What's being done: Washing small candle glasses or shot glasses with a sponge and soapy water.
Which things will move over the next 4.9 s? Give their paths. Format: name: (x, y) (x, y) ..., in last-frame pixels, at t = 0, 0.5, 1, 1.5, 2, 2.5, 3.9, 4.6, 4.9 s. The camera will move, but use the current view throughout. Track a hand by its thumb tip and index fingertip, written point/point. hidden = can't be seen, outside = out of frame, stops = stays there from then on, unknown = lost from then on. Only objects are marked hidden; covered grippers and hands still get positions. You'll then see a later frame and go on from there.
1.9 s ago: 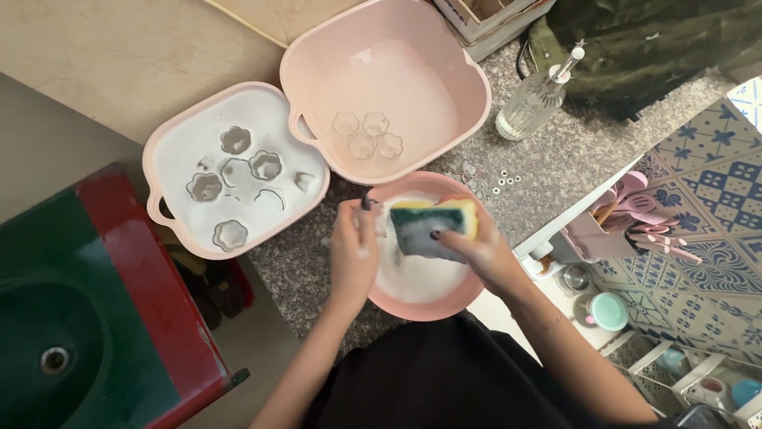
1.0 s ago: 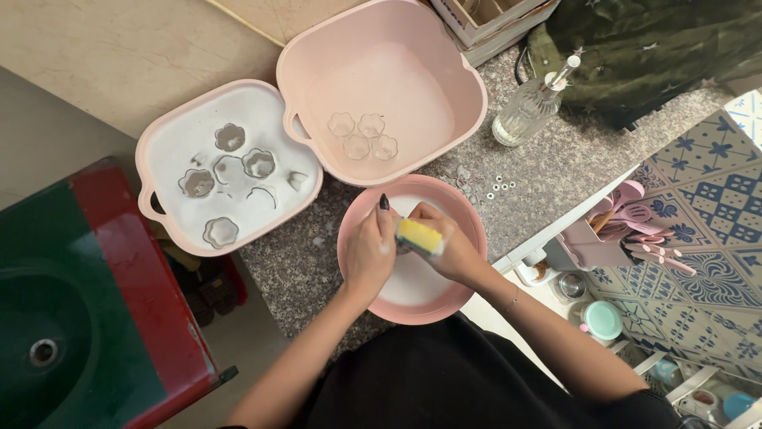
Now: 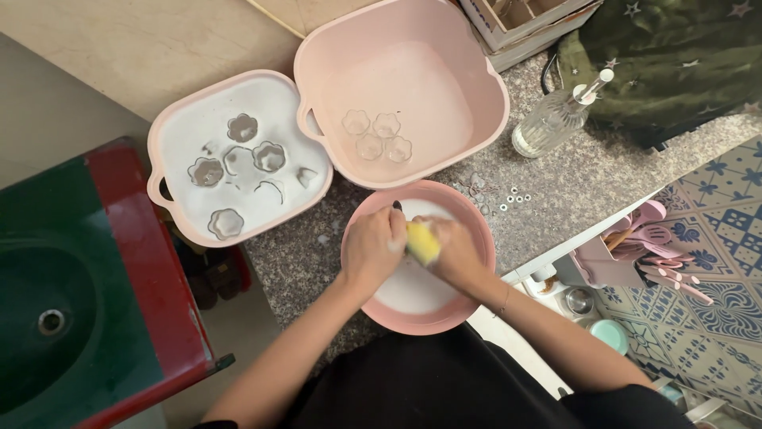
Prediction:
yellow and green sponge: (421, 242) (429, 224) (432, 223) (428, 249) (419, 255) (414, 252) (436, 222) (394, 266) (427, 227)
small flower-shaped clear glass: (408, 240) (408, 236) (408, 234) hidden hidden hidden (373, 212) (372, 215) (383, 215)
left hand: (395, 216)/(391, 230) (397, 210)/(398, 203) (396, 217)/(397, 212) (399, 222)/(391, 234) (398, 226)/(393, 229) (393, 227)/(387, 231) (350, 193)/(362, 201) (347, 189)/(372, 196) (369, 198)/(382, 196)
right hand: (406, 252)/(412, 231) (409, 237)/(414, 229) (405, 239)/(409, 240) (410, 247)/(420, 241) (407, 246)/(420, 238) (404, 252)/(413, 236) (434, 231)/(430, 246) (406, 277)/(386, 257) (433, 249)/(439, 229)

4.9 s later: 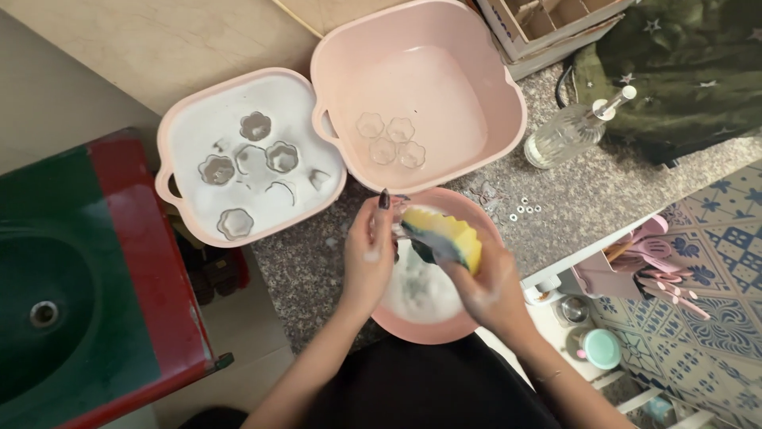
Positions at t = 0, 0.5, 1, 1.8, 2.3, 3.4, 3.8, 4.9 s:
yellow and green sponge: (441, 238) (433, 256) (436, 254) (425, 284) (450, 236) (441, 229) (421, 242) (451, 231)
small flower-shaped clear glass: (399, 225) (413, 237) (413, 229) (408, 246) (423, 249) (415, 230) (403, 247) (429, 229)
left hand: (386, 208)/(398, 205) (403, 211)/(415, 228) (396, 208)/(404, 204) (395, 227)/(391, 240) (412, 219)/(426, 231) (403, 225)/(425, 215) (405, 237)/(426, 234) (419, 227)/(424, 246)
right hand: (447, 261)/(453, 240) (409, 271)/(418, 245) (412, 260)/(421, 238) (420, 275)/(419, 257) (422, 251)/(424, 235) (446, 220)/(463, 185) (392, 277)/(416, 205) (490, 202)/(437, 195)

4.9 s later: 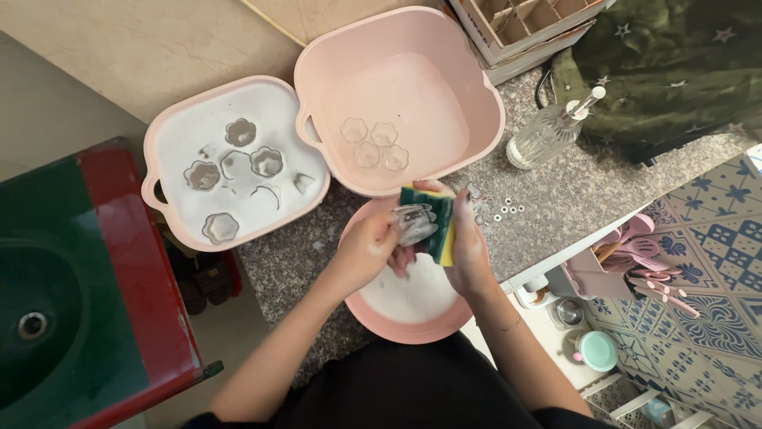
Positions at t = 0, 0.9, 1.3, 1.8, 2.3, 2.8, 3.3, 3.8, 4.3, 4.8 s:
yellow and green sponge: (431, 223) (417, 239) (409, 242) (421, 234) (412, 232) (403, 239) (425, 233) (426, 239) (413, 235) (410, 212)
small flower-shaped clear glass: (413, 224) (405, 226) (405, 230) (406, 236) (396, 212) (388, 227) (397, 214) (403, 224) (389, 221) (394, 224)
left hand: (403, 222)/(409, 241) (406, 225)/(402, 211) (410, 237)/(391, 195) (424, 253)/(408, 205) (385, 200)/(378, 179) (381, 201)/(400, 213) (397, 221)/(384, 189) (413, 215)/(416, 196) (369, 202)/(396, 193) (365, 207)/(394, 198)
right hand: (465, 192)/(417, 189) (412, 205)/(400, 201) (407, 219)/(393, 206) (405, 212)/(393, 214) (429, 193)/(400, 192) (399, 215)/(403, 202) (449, 183)/(401, 190) (437, 196)/(412, 204) (416, 195)/(399, 211) (411, 217)/(436, 188)

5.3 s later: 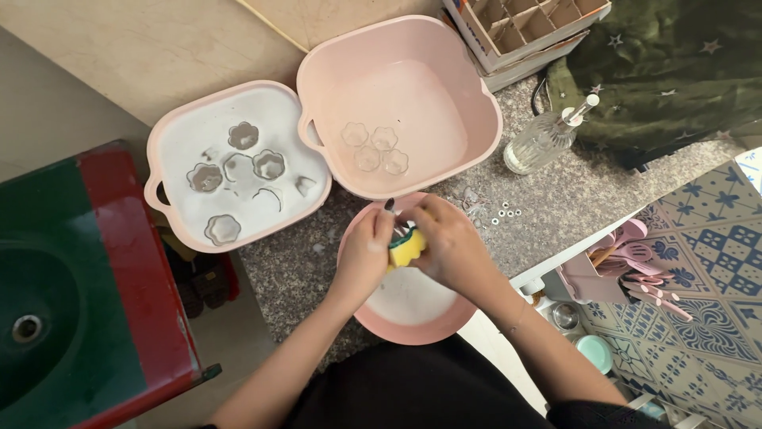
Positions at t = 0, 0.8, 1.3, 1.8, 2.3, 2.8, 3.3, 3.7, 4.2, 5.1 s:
yellow and green sponge: (406, 245) (413, 255) (421, 257) (425, 296) (410, 216) (418, 249) (412, 263) (406, 265) (420, 245) (434, 243)
small flower-shaped clear glass: (400, 229) (407, 207) (400, 213) (425, 240) (396, 207) (390, 208) (372, 197) (366, 186) (370, 197) hidden
left hand: (387, 212)/(390, 224) (394, 198)/(409, 205) (420, 213)/(425, 179) (424, 252)/(471, 249) (420, 202)/(413, 193) (392, 224)/(410, 217) (355, 179)/(386, 177) (340, 175)/(369, 171) (340, 191)/(369, 178) (296, 112)/(287, 92)
right hand: (405, 254)/(405, 218) (403, 236)/(395, 231) (418, 225)/(415, 205) (419, 256)/(402, 291) (413, 223)/(409, 221) (411, 225)/(405, 241) (411, 262)/(427, 248) (413, 270)/(421, 254) (433, 236)/(420, 207) (444, 232)/(439, 202)

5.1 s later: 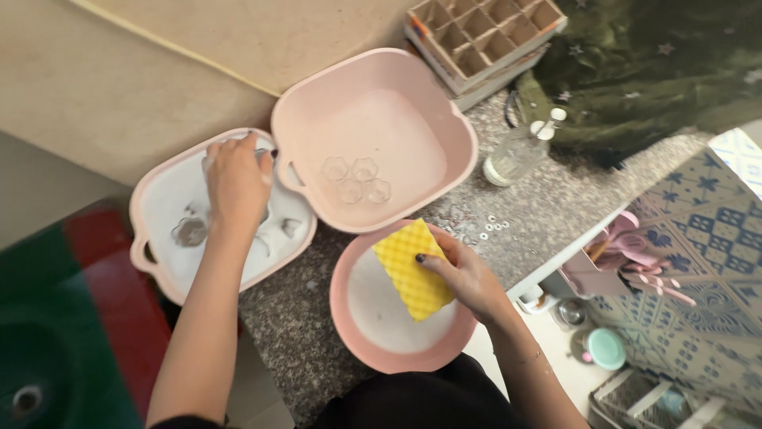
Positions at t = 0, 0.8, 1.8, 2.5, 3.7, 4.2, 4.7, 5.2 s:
yellow and green sponge: (416, 269) (526, 181) (519, 178) (400, 308) (420, 295) (442, 250) (417, 268) (400, 280)
small flower-shaped clear glass: (336, 169) (336, 169) (336, 169) hidden (359, 134) (384, 215) (391, 265) (386, 270)
left hand: (270, 156)/(260, 139) (609, 103)/(582, 116) (609, 87)/(576, 114) (359, 176)/(360, 163) (349, 122)/(365, 137) (395, 202)/(397, 205) (389, 261)/(383, 240) (372, 244)/(383, 253)
right hand: (423, 258)/(417, 228) (544, 184)/(545, 175) (540, 180)/(539, 167) (403, 321)/(389, 284) (414, 296)/(423, 262) (445, 260)/(451, 226) (411, 277)/(415, 258) (396, 305)/(392, 287)

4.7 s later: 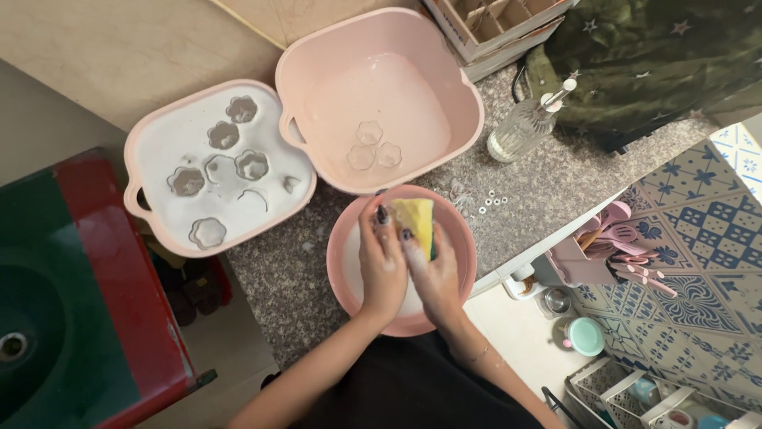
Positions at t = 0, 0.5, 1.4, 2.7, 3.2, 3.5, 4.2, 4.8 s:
yellow and green sponge: (413, 229) (396, 240) (406, 243) (401, 252) (401, 256) (406, 252) (399, 229) (398, 232)
small flower-shaped clear glass: (388, 223) (382, 229) (388, 235) (381, 241) (379, 242) (382, 241) (364, 225) (372, 226)
left hand: (386, 219)/(381, 198) (370, 202)/(379, 213) (372, 217)/(388, 215) (374, 224)/(369, 220) (367, 229)/(362, 225) (381, 233)/(374, 235) (346, 206)/(364, 192) (374, 224)/(357, 202)
right hand: (407, 236)/(411, 219) (390, 265)/(387, 247) (403, 239)/(393, 237) (390, 235)/(384, 231) (385, 242)/(381, 234) (388, 243)/(381, 233) (392, 229)/(413, 175) (389, 208)/(379, 204)

